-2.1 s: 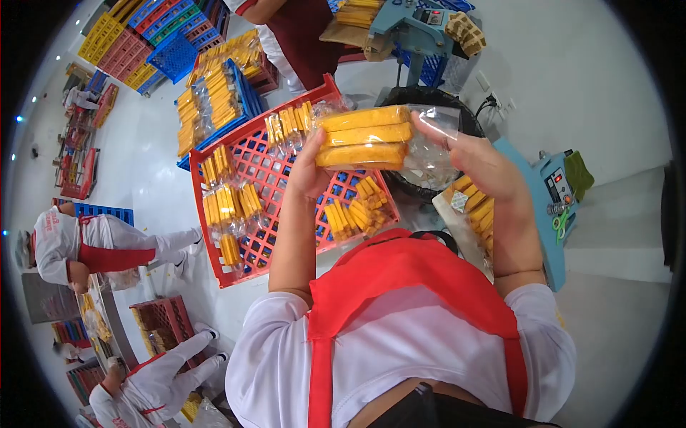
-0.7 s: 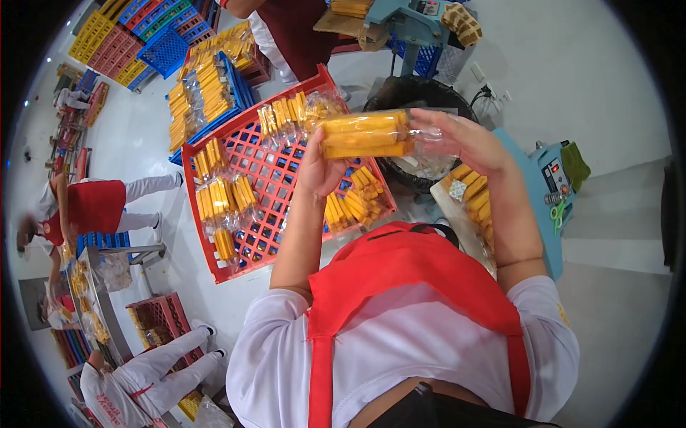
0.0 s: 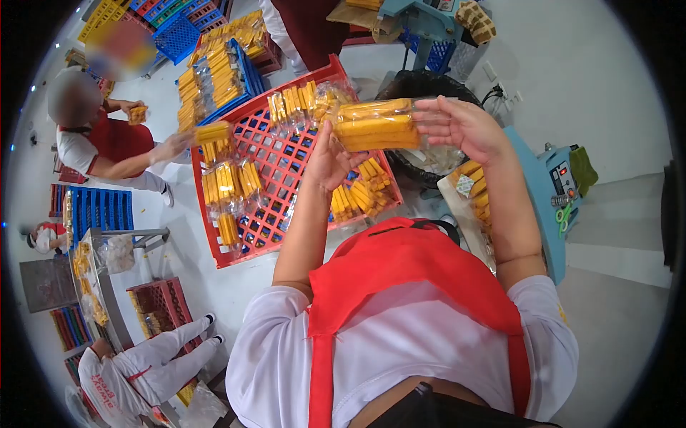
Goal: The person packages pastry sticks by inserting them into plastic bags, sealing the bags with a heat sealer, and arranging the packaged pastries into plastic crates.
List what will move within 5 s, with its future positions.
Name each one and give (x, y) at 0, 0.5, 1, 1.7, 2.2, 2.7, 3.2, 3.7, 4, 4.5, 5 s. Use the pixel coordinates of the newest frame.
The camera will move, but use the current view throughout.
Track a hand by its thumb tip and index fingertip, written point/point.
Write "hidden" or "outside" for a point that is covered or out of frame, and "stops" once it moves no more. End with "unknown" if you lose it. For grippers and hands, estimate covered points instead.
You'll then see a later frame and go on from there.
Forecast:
clear bag of yellow pastry sticks: (376, 125) (353, 142) (348, 165) (338, 201) stops
clear bag of yellow pastry sticks: (249, 178) (249, 178) (249, 178) (249, 178) (249, 178) (249, 178) (253, 188) (365, 130) (394, 72) (393, 89) (385, 131)
left hand: (327, 120)/(356, 118) (322, 123)/(348, 110) (320, 170)/(332, 164) (314, 285)/(317, 290) (296, 248)/(303, 250) (260, 200)/(261, 200) (238, 182)/(239, 182) (305, 62)/(294, 48) (413, 106)/(370, 60) (370, 96)/(360, 62) (349, 114)/(386, 97)
right hand: (440, 100)/(417, 108) (387, 222)/(373, 191) (358, 166)/(363, 172) (349, 217)/(353, 218) (364, 225)/(366, 228) (363, 229)/(361, 224) (355, 207)/(351, 204) (416, 133)/(362, 136) (413, 119)/(412, 75) (435, 97)/(413, 75) (383, 106)/(381, 65)

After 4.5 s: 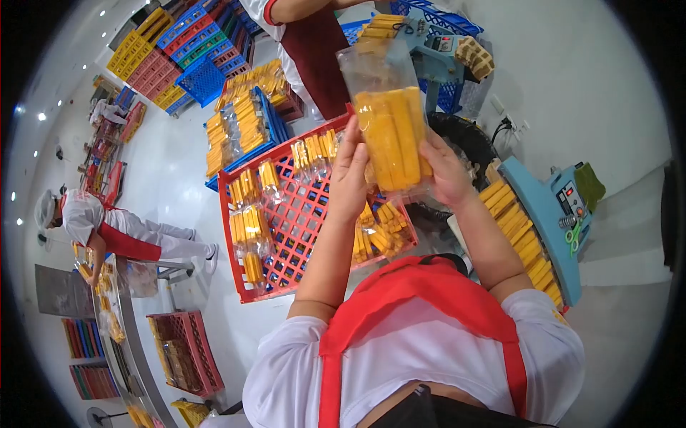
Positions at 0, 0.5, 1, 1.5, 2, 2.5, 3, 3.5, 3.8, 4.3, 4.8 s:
clear bag of yellow pastry sticks: (392, 137) (388, 173) (398, 180) (380, 167) (360, 194) (340, 209) (332, 211) (351, 208) (347, 200) (352, 177) (397, 182)
left hand: (370, 146)/(362, 116) (354, 162)/(385, 145) (367, 168)/(408, 161) (306, 180)/(351, 162) (287, 199)/(322, 183) (273, 220)/(309, 201) (284, 216)/(310, 206) (317, 212)/(337, 208) (303, 204)/(323, 194) (307, 190)/(318, 178) (400, 209)/(367, 155)
right hand: (425, 141)/(407, 123) (381, 154)/(379, 118) (382, 142)/(378, 154) (432, 117)/(426, 119) (394, 200)/(370, 169) (359, 218)/(334, 185) (352, 190)/(342, 183) (376, 167)/(370, 177) (374, 164)/(366, 172) (382, 142)/(376, 145) (379, 149)/(379, 155)

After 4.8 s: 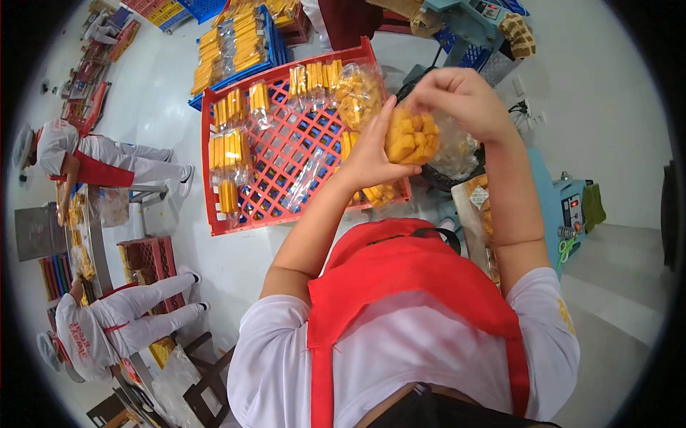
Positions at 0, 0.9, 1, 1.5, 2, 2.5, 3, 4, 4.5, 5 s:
clear bag of yellow pastry sticks: (412, 136) (395, 153) (373, 159) (381, 159) (375, 178) (375, 178) (375, 178) hidden hidden hidden
bunch of bagged pastry sticks: (485, 214) (485, 214) (485, 214) (485, 214) (485, 214) (485, 214) (485, 214) (485, 214) (485, 214) (543, 259)
left hand: (417, 172)/(392, 99) (376, 116)/(410, 120) (355, 126)/(390, 125) (283, 202)/(282, 200) (307, 246)/(310, 247) (524, 182)/(527, 179) (533, 196)/(528, 188) unknown
right hand: (422, 100)/(418, 105) (424, 85)/(426, 71) (417, 91)/(413, 88) (368, 141)/(369, 142) (392, 198)/(395, 197) (523, 225)/(525, 223) (524, 205)/(526, 201) (525, 262)/(540, 264) (530, 291)/(543, 293) (517, 306)/(534, 312)

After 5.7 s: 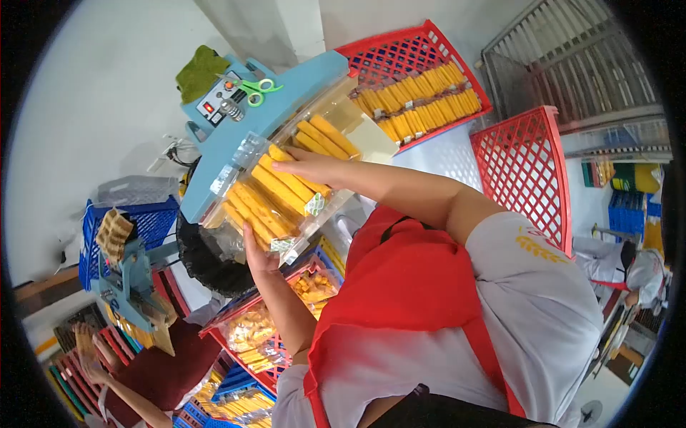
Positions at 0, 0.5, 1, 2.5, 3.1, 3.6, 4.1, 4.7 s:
bunch of bagged pastry sticks: (273, 196) (283, 234) (467, 104) (365, 60) (369, 69) stops
clear bag of yellow pastry sticks: (326, 139) (326, 139) (326, 139) (326, 139) (326, 139) (326, 139) (320, 141) (412, 69)
left hand: (245, 223)/(255, 209) (248, 272)/(253, 243) (467, 107)/(437, 105) (366, 58)/(351, 54) (379, 82)/(375, 80) (437, 107)/(436, 109) (348, 135)/(308, 127) (384, 83)/(361, 85)
right hand: (275, 168)/(275, 156) (308, 207)/(309, 150) (490, 79)/(468, 75) (376, 51)/(372, 51) (390, 73)/(391, 66) (445, 100)/(446, 106) (387, 96)/(377, 98) (432, 61)/(405, 53)

